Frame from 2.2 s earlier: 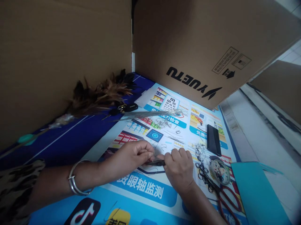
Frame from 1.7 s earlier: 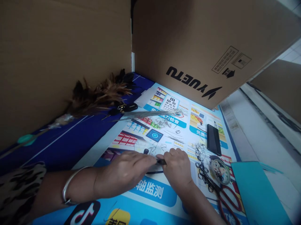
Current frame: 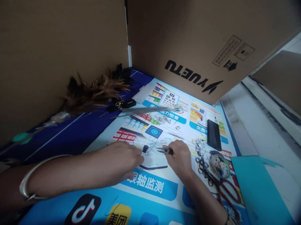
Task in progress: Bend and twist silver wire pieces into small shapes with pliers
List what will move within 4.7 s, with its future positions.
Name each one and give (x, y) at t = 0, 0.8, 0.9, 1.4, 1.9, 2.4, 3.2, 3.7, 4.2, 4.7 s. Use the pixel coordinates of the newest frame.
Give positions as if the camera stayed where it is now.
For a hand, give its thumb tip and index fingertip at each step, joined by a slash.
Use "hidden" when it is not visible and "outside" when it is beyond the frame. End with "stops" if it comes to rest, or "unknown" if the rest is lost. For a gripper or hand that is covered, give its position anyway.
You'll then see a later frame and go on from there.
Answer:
dark needle-nose pliers: (167, 150) (166, 152) (166, 153) (163, 156) (163, 158) (163, 159) (162, 160) (160, 160) (159, 165) (161, 163)
thin silver wire piece: hidden (153, 150) (154, 152) (153, 155) (152, 156) (153, 157) (151, 158) (152, 158) hidden hidden
left hand: (130, 172)/(134, 167) (146, 157)/(145, 162) (149, 154)/(148, 160) (154, 153)/(150, 155) (154, 155)/(151, 157) (155, 157)/(152, 158) (155, 154)/(149, 153) (148, 155)/(148, 159) (145, 166)/(152, 170) (147, 167)/(154, 170)
right hand: (167, 147)/(170, 152) (166, 148)/(169, 154) (166, 149)/(169, 154) (164, 150)/(168, 155) (162, 150)/(168, 156) (163, 150)/(169, 157) (163, 151)/(169, 158) (163, 153)/(167, 159) (168, 159)/(166, 164) (165, 155)/(167, 162)

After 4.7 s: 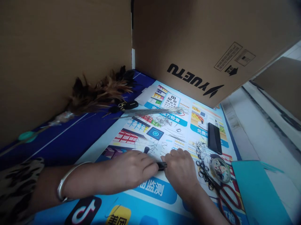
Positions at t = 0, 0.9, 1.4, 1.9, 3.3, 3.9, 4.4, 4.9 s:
dark needle-nose pliers: (162, 165) (162, 162) (161, 164) (161, 164) (160, 163) (160, 163) (161, 164) (163, 157)
thin silver wire piece: hidden (152, 158) (152, 159) (153, 159) (154, 160) (153, 161) (154, 155) (154, 149)
left hand: (149, 169)/(155, 172) (155, 152)/(152, 154) (155, 153)/(152, 155) (156, 154)/(152, 154) (156, 155)/(150, 159) (156, 155)/(150, 160) (147, 163)/(150, 167) (152, 149)/(149, 152)
right hand: (166, 158)/(168, 164) (163, 154)/(169, 160) (164, 155)/(169, 162) (163, 156)/(168, 162) (165, 157)/(167, 162) (165, 159)/(167, 163) (165, 164)/(165, 166) (165, 152)/(168, 158)

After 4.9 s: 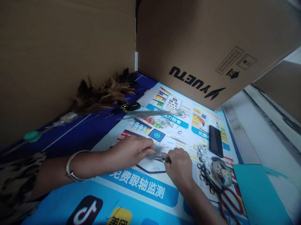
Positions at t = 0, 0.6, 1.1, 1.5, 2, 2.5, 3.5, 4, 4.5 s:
left hand: (153, 150)/(151, 154) (149, 164)/(151, 166) (156, 174)/(161, 169) (153, 172)/(158, 167) (159, 157)/(153, 159) (159, 151)/(151, 155) (159, 153)/(153, 157) (154, 155)/(154, 159) (150, 162)/(159, 165)
right hand: (166, 154)/(169, 160) (168, 152)/(171, 159) (167, 152)/(170, 158) (167, 153)/(169, 159) (169, 152)/(171, 158) (167, 154)/(172, 161) (165, 155)/(171, 162) (166, 157)/(168, 163) (168, 162)/(167, 164)

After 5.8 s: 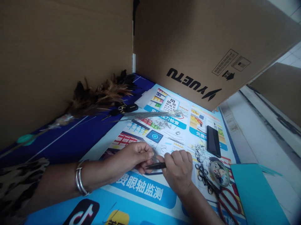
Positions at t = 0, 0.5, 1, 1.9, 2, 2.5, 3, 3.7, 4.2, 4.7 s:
dark needle-nose pliers: (159, 165) (158, 165) (159, 164) (158, 166) (158, 166) (158, 166) (159, 166) (165, 156) (165, 157) (163, 158)
thin silver wire piece: (153, 159) (153, 159) (153, 158) (153, 161) (153, 161) hidden hidden (150, 153) hidden hidden
left hand: (157, 152)/(151, 158) (157, 152)/(151, 158) (157, 153)/(152, 157) (158, 154)/(152, 159) (157, 154)/(152, 159) (150, 160)/(154, 159) (146, 165)/(157, 163) (143, 156)/(139, 162) (140, 174)/(145, 175) (146, 166)/(145, 170)

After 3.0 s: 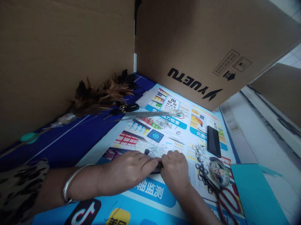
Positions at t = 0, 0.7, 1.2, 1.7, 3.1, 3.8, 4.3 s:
dark needle-nose pliers: (159, 165) (166, 155) (165, 156) (164, 157) (164, 161) stops
left hand: (147, 164)/(158, 162) (144, 155)/(140, 161) (141, 173)/(146, 174) (148, 165)/(146, 169) (156, 155)/(153, 155) (157, 157)/(153, 166) (156, 156)/(152, 166)
right hand: (162, 159)/(164, 164) (167, 154)/(169, 158) (165, 153)/(168, 159) (165, 154)/(169, 159) stops

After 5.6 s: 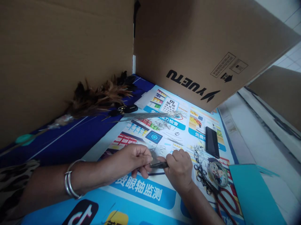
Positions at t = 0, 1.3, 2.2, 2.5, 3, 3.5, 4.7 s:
thin silver wire piece: (151, 163) (151, 157) (151, 162) (151, 162) (151, 164) hidden (151, 154)
left hand: (156, 158)/(149, 163) (154, 154)/(147, 161) (154, 158)/(148, 164) (154, 158)/(148, 164) (155, 158)/(148, 166) (144, 165)/(143, 171) (148, 152)/(144, 156)
right hand: (162, 156)/(169, 163) (163, 155)/(168, 162) (162, 157)/(167, 164) (162, 158)/(167, 164) (163, 160)/(167, 166) (164, 163)/(164, 167) (162, 159)/(165, 163)

